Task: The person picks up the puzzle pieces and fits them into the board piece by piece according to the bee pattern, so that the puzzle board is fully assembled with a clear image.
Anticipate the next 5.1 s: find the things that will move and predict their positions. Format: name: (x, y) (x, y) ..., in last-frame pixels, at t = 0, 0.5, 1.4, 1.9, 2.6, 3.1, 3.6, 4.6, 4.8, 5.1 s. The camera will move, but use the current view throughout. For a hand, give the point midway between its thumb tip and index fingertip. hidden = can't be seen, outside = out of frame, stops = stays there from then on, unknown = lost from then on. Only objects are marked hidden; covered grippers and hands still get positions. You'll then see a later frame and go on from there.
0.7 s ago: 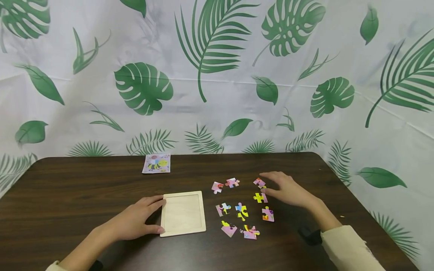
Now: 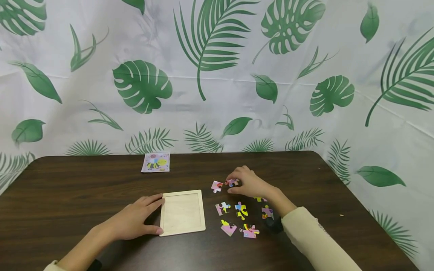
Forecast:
pink corner puzzle piece with red patch: (216, 186) (216, 187) (217, 187) (212, 186) (187, 194) (184, 199) (184, 200) (171, 201) stops
right hand: (230, 186) (221, 189) (222, 189) (217, 187) (194, 194) (188, 201) (190, 201) (177, 202) stops

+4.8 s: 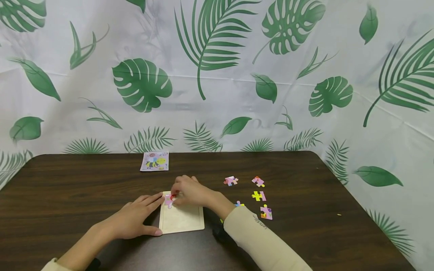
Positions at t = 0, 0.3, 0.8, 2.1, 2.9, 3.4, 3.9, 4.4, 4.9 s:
right hand: (175, 201) (175, 201) (175, 201) (203, 186) (236, 180) (234, 180) (236, 181) (237, 182) (239, 183)

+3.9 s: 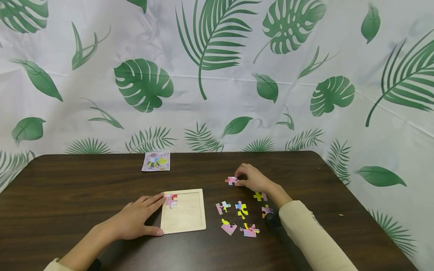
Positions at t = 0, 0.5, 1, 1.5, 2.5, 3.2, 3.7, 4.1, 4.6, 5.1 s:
pink edge puzzle piece with red tab and blue patch: (232, 181) (232, 181) (234, 182) (228, 181) (192, 190) (182, 196) stops
right hand: (237, 181) (238, 182) (240, 183) (233, 182) (198, 192) (188, 198) stops

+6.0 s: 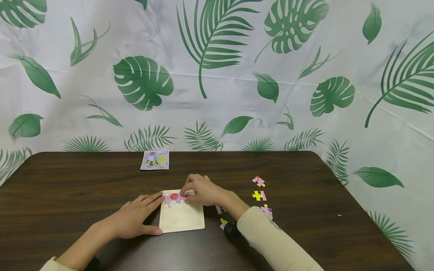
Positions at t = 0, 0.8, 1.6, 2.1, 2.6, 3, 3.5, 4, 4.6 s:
right hand: (185, 199) (188, 194) (221, 183) (246, 179) (262, 178) (264, 179) (263, 180) stops

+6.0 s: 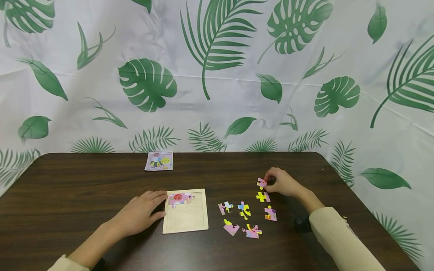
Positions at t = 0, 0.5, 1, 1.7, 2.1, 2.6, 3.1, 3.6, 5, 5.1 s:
pink corner puzzle piece with red mark and yellow tab: (262, 184) (263, 183) (254, 180) (226, 183) (211, 192) (201, 195) (196, 197) stops
right hand: (267, 185) (267, 185) (259, 182) (231, 185) (216, 192) (205, 197) (201, 199) stops

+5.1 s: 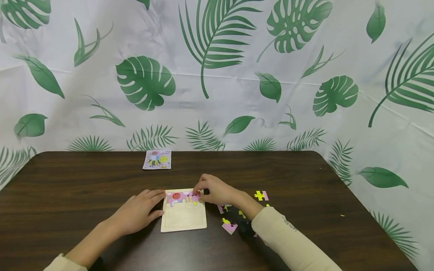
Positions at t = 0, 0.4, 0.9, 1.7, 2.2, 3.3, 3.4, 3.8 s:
right hand: (198, 198) (198, 198) (200, 195) (216, 201) (227, 206) stops

